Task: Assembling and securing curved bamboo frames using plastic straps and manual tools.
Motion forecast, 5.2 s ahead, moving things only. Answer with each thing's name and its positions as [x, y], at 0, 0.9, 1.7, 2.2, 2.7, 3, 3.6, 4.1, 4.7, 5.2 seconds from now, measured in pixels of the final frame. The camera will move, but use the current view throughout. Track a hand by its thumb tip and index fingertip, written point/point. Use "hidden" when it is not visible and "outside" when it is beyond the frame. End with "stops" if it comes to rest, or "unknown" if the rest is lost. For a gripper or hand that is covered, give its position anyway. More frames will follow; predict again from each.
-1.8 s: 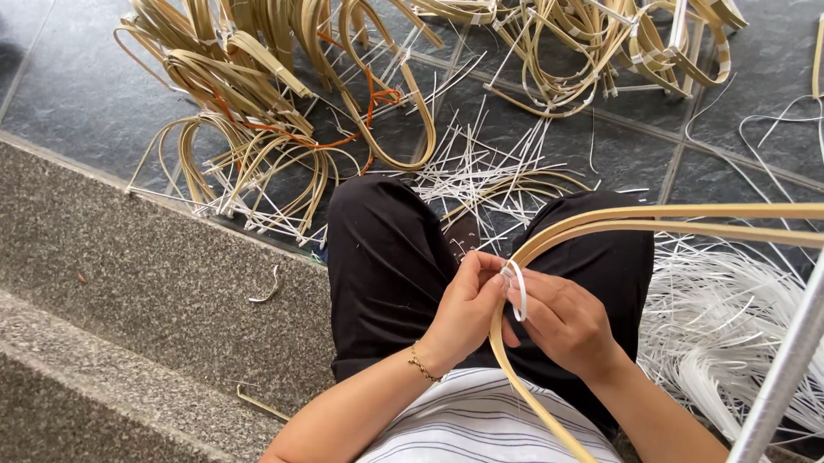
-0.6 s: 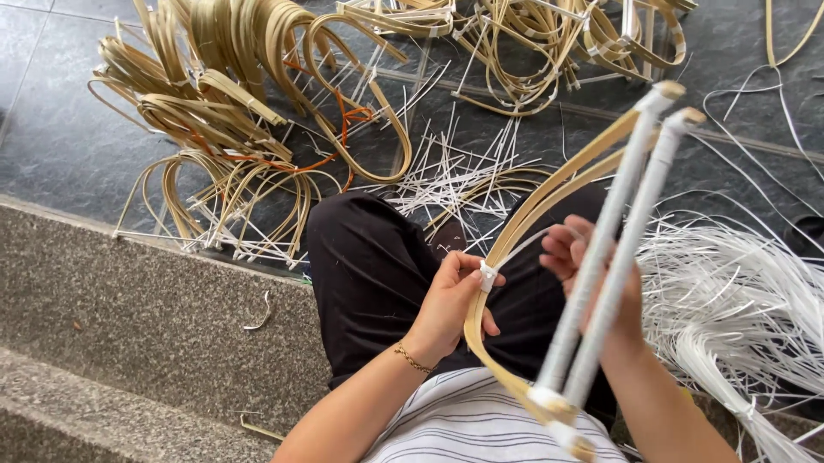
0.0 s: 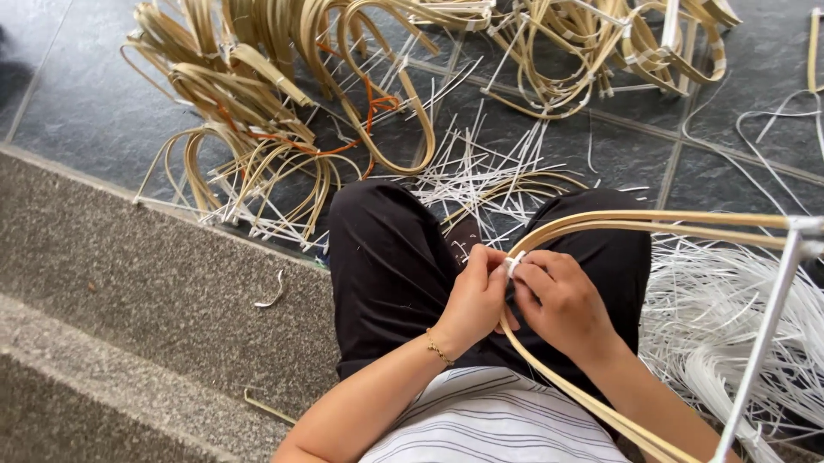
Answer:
curved bamboo frame with white crossbars: [566, 231] [577, 249] [545, 249] [527, 236] [444, 177] [466, 177] [508, 222] [529, 234] [460, 172] [437, 194]
green-handled scissors: hidden hidden hidden outside outside [606, 441] [636, 387] [618, 371] [640, 413] [603, 438]
white plastic strap: [514, 264] [526, 269] [526, 254] [557, 287] [500, 249] [522, 264] [587, 275] [563, 256] hidden hidden
left hand: [505, 265]/[505, 263] [516, 269]/[520, 267] [525, 261]/[532, 251] [513, 257]/[537, 267] [439, 241]/[462, 241] [461, 249]/[483, 249] [503, 257]/[525, 244] [513, 265]/[538, 254] [444, 233]/[449, 207] [408, 233]/[385, 237]
right hand: [520, 283]/[517, 270] [537, 269]/[549, 254] [549, 287]/[536, 275] [631, 298]/[635, 328] [577, 448]/[606, 420] outside/[590, 427] [580, 403]/[611, 356] [573, 388]/[604, 350] [604, 406]/[641, 400] [689, 389]/[697, 391]

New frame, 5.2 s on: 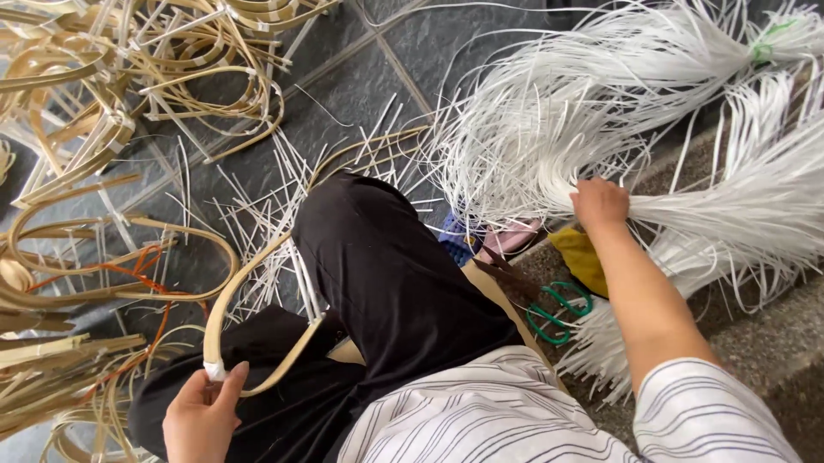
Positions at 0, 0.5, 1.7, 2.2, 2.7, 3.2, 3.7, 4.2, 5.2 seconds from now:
curved bamboo frame with white crossbars: [232, 309] [216, 289] [250, 336] [286, 355] [285, 351] [306, 346] [314, 343] [302, 348] [300, 356]
white plastic strap: hidden [400, 201] [246, 126] [257, 219] [264, 283] [285, 283] [322, 334] [336, 320] [267, 303]
left hand: [241, 365]/[233, 385] [245, 349]/[242, 344] [230, 369]/[230, 351] [241, 374]/[258, 374] [259, 360]/[276, 365] [285, 359]/[302, 360] [288, 355]/[310, 360] [281, 357]/[293, 345] [301, 383]/[277, 367]
right hand: [569, 191]/[576, 185] [441, 222]/[437, 218] [303, 176]/[308, 186] [375, 135]/[366, 135] [263, 327]/[257, 322] [289, 317]/[282, 320] [314, 371]/[300, 385] [312, 356]/[295, 374] [281, 321]/[297, 316]

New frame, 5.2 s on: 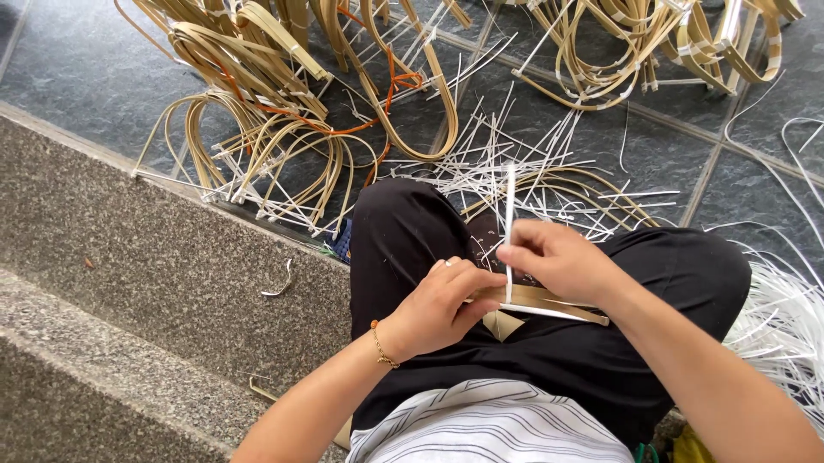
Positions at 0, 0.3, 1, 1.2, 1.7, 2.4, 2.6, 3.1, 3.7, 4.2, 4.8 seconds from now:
curved bamboo frame with white crossbars: [528, 298] [525, 296] [513, 292] [525, 310] [522, 300] [514, 307] [525, 309] [516, 301] [533, 292] [546, 189] [471, 196]
white plastic strap: [510, 225] [503, 253] [532, 342] [481, 261] [501, 222] [577, 291] [570, 224] [507, 360] [601, 243] [511, 235] [672, 110]
left hand: [496, 311]/[502, 284] [496, 302]/[504, 282] [482, 304]/[501, 283] [487, 323]/[497, 295] [486, 309]/[493, 287] [490, 323]/[503, 296] [486, 321]/[500, 296] [490, 310]/[495, 289] [488, 291]/[511, 271] [487, 223]/[502, 234] [454, 247]/[463, 255]
right hand: [507, 248]/[513, 256] [504, 274]/[516, 285] [509, 317]/[507, 307] [502, 242]/[501, 266] [559, 226]/[565, 236] [493, 261]/[506, 283] [544, 202]/[558, 218] [504, 341]/[507, 336] [512, 238]/[514, 249] [558, 221]/[544, 224] [640, 250]/[641, 236]

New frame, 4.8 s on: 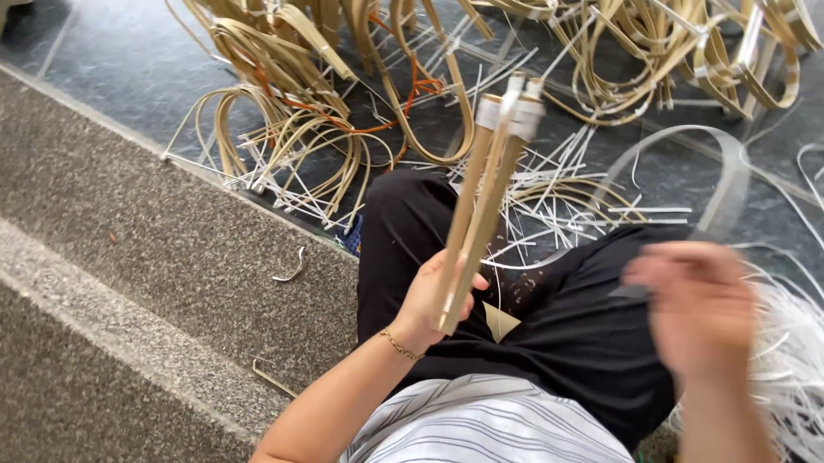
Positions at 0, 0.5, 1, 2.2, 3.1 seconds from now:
curved bamboo frame with white crossbars: [483, 206] [548, 231] [542, 229] [405, 115] [484, 209]
white plastic strap: [682, 135] [661, 249] [630, 240] hidden [526, 377]
left hand: [462, 254]/[471, 263] [487, 273]/[498, 284] [491, 275]/[497, 283] [430, 145]/[446, 146] [498, 255]/[513, 241]
right hand: [645, 269]/[647, 255] [508, 273]/[511, 260] [517, 272]/[518, 267] unknown

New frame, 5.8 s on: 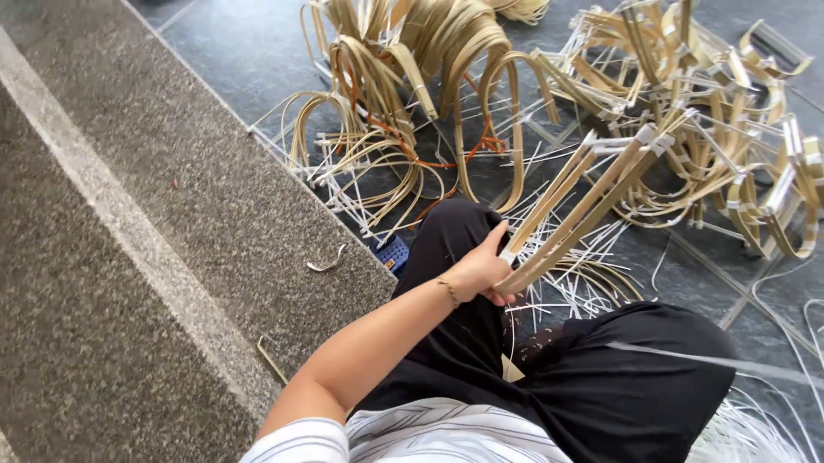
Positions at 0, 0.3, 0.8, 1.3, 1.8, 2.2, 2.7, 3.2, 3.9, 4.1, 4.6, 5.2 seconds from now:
curved bamboo frame with white crossbars: [579, 206] [618, 302] [556, 311] [547, 323] [546, 328] [548, 332] [538, 322] [553, 327] [561, 335] [550, 334] [554, 343] [563, 353]
white plastic strap: hidden [797, 357] [663, 251] [683, 326] [531, 382] [671, 289] [557, 289] [561, 394] [540, 302] [592, 307] [568, 413] [549, 298]
left hand: [511, 275]/[507, 230] [499, 279]/[511, 278] [513, 317]/[498, 295] [533, 333]/[533, 311] [534, 336]/[543, 311] [531, 332]/[557, 318] [527, 324]/[539, 308] [535, 324]/[542, 311] [535, 336]/[556, 318] [534, 336]/[542, 323] [535, 342]/[541, 328] [534, 351]/[557, 337]

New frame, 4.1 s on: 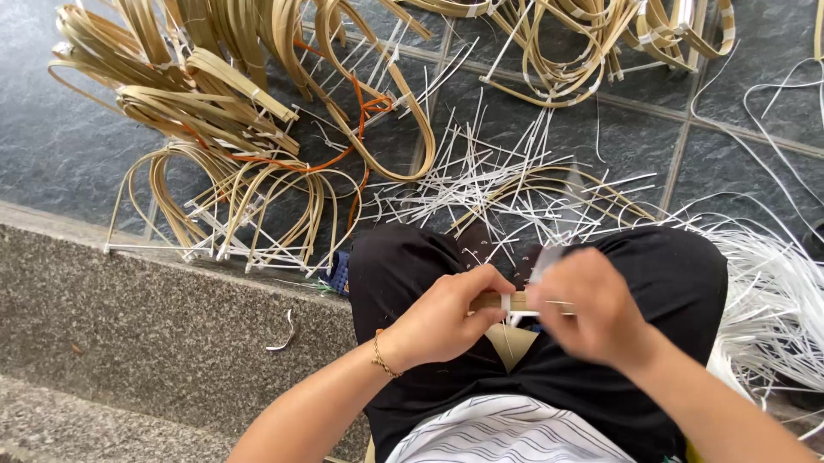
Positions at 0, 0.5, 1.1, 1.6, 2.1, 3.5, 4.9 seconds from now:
curved bamboo frame with white crossbars: [518, 304] [525, 312] [539, 323] [539, 306] [544, 314] [517, 217] [559, 237]
white plastic strap: [547, 257] [568, 396] [502, 248] [565, 411] [511, 205] [480, 267] hidden
left hand: [503, 315]/[506, 295] [506, 322]/[506, 301] [509, 336]/[525, 311] [512, 316]/[518, 296] [514, 337]/[521, 301] [462, 268]/[474, 270] [502, 277]/[511, 287]
right hand: [534, 296]/[538, 289] [532, 363]/[528, 354] [510, 267]/[529, 289] [525, 373]/[528, 360] [500, 259]/[506, 288] [486, 255]/[490, 239] [535, 343]/[516, 332]

